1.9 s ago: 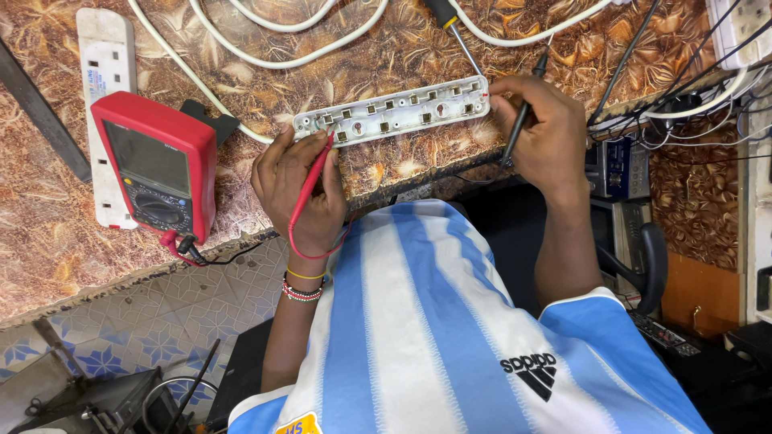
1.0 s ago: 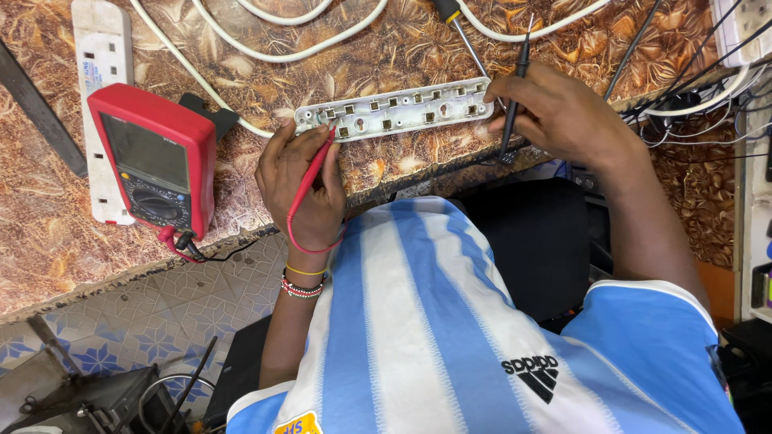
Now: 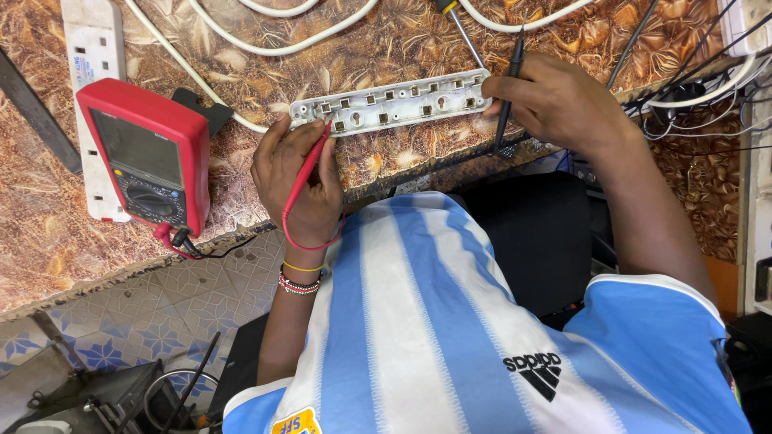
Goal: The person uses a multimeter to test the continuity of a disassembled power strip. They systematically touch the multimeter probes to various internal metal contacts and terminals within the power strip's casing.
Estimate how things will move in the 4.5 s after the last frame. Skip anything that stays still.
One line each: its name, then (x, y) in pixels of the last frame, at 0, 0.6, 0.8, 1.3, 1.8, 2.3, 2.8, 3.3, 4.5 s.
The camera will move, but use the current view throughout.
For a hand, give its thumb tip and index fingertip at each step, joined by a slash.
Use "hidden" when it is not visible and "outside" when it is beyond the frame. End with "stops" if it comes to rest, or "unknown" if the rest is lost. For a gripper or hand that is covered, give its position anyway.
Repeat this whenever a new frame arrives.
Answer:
open white power strip casing: (391, 104) (381, 100) (376, 105) (298, 141) (294, 153) (299, 144) (295, 143) stops
red multimeter probe: (306, 169) (301, 181) (290, 200) outside (317, 316) (324, 203) (330, 193) stops
black multimeter probe: (509, 92) (507, 119) (480, 109) (403, 137) (421, 152) (432, 114) (410, 96) stops
left hand: (326, 140)/(322, 127) (324, 141)/(316, 128) (311, 169)/(305, 155) outside outside (355, 185)/(344, 176) (341, 171)/(341, 170) (334, 173)/(339, 170) (334, 174)/(339, 172)
right hand: (515, 94)/(489, 90) (462, 140)/(478, 114) (441, 125)/(465, 105) (366, 164)/(388, 135) (400, 165)/(402, 101) (458, 99)/(418, 71) (399, 155)/(395, 150) stops

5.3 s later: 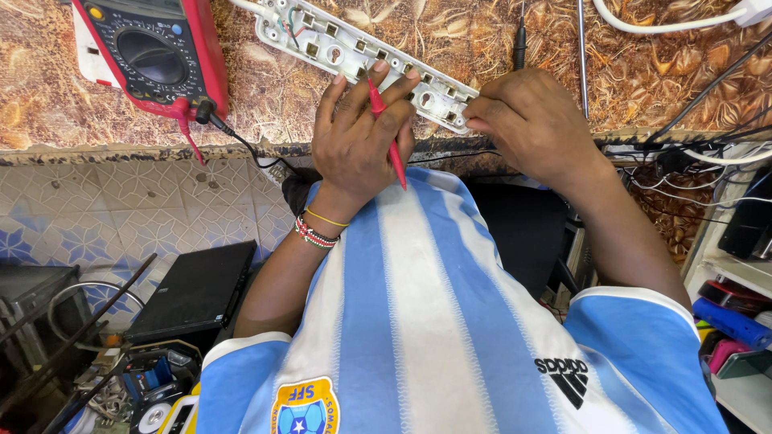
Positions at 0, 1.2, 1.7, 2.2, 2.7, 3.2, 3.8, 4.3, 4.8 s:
right hand: (468, 122)/(470, 110) (472, 125)/(475, 115) (469, 134)/(474, 119) (479, 118)/(474, 119) (472, 126)/(471, 120) (608, 416)/(567, 416) (473, 150)/(478, 146) (476, 128)/(479, 116) (476, 123)/(473, 114)

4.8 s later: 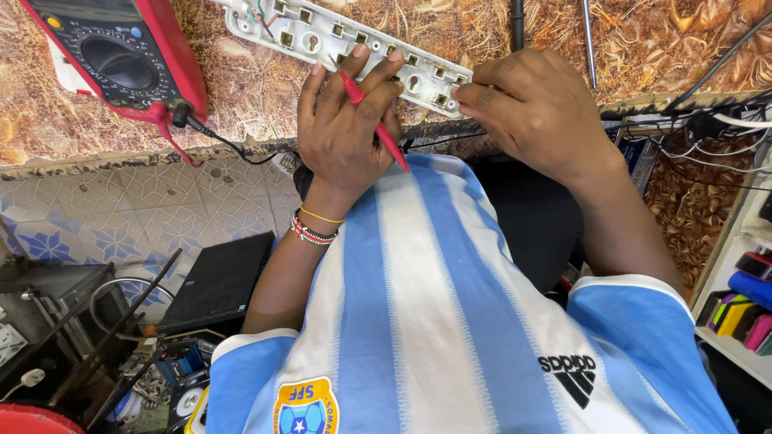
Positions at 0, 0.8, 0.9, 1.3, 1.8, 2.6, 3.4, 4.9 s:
open white power strip casing: (350, 52) (347, 54) (348, 54) (348, 54) (347, 52) (350, 52) (348, 53) (376, 62)
red multimeter probe: (375, 122) (375, 120) (375, 120) (374, 120) (411, 118) (409, 101) (415, 104) (416, 101)
left hand: (395, 96)/(400, 88) (387, 97)/(396, 84) (388, 97)/(397, 83) (393, 100)/(398, 86) (445, 112)/(449, 78) (458, 111)/(447, 61) (454, 111)/(451, 69) (455, 106)/(452, 72)
right hand: (462, 103)/(459, 93) (468, 99)/(459, 99) (467, 104)/(458, 101) (469, 109)/(469, 95) (456, 106)/(470, 73) (479, 71)/(483, 68) (475, 73)/(474, 66) (483, 87)/(459, 93)

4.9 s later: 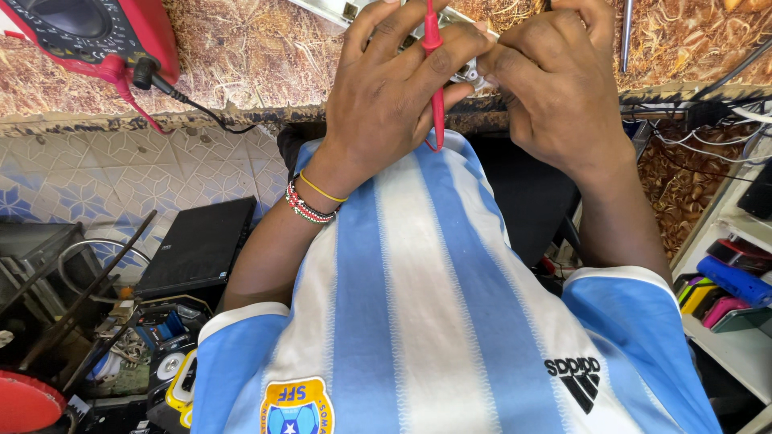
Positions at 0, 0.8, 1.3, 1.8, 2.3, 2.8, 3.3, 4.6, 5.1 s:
right hand: (510, 58)/(482, 63) (491, 67)/(505, 66) (487, 72)/(486, 64) (505, 45)/(500, 49) (481, 48)/(497, 45) (493, 50)/(508, 37) (507, 64)/(494, 68) (503, 43)/(501, 49) (505, 43)/(499, 40)

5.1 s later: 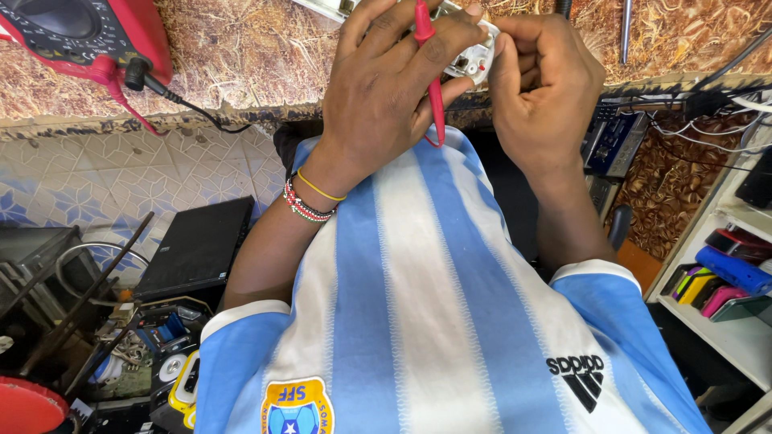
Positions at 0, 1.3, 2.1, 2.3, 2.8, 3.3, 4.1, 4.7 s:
open white power strip casing: (388, 11) (388, 14) (390, 11) (387, 9) (388, 15) (390, 17) (360, 17) outside
red multimeter probe: (431, 65) (429, 67) (431, 65) (431, 62) (431, 67) (432, 71) (374, 93) (222, 113)
left hand: (480, 72)/(476, 32) (478, 76)/(479, 34) (479, 73)/(478, 33) (478, 71)/(477, 32) (481, 72)/(473, 34) (479, 78)/(471, 41) (406, 80)/(414, 9) (232, 94)/(253, 25)
right hand: (503, 34)/(497, 31) (505, 44)/(503, 38) (489, 61)/(487, 61) (496, 63)/(497, 73) (492, 62)/(495, 62) (488, 68)/(493, 66) (410, 175)/(404, 148) (556, 37)/outside

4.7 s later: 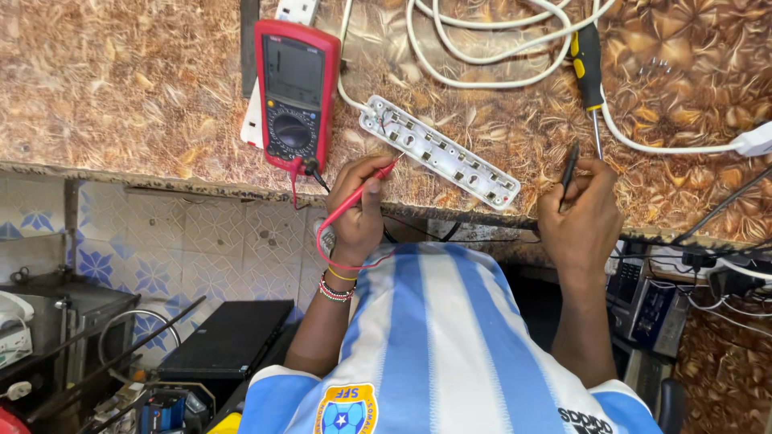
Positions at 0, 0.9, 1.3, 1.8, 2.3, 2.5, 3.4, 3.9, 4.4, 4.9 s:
red multimeter probe: (359, 193) (401, 197) (394, 198) (402, 202) (365, 158) (366, 154) stops
black multimeter probe: (567, 176) (503, 252) (489, 252) (490, 246) (509, 194) (510, 195) (588, 210) (567, 208) stops
left hand: (372, 182)/(387, 157) (431, 195)/(437, 179) (427, 194)/(433, 178) (431, 197)/(433, 177) (384, 145)/(384, 125) (386, 143)/(391, 126) stops
right hand: (560, 193)/(585, 166) (495, 244)/(493, 213) (468, 240)/(472, 212) (469, 231)/(472, 202) (476, 199)/(498, 168) (479, 200)/(497, 165) (567, 198)/(551, 186) (545, 194)/(528, 185) stops

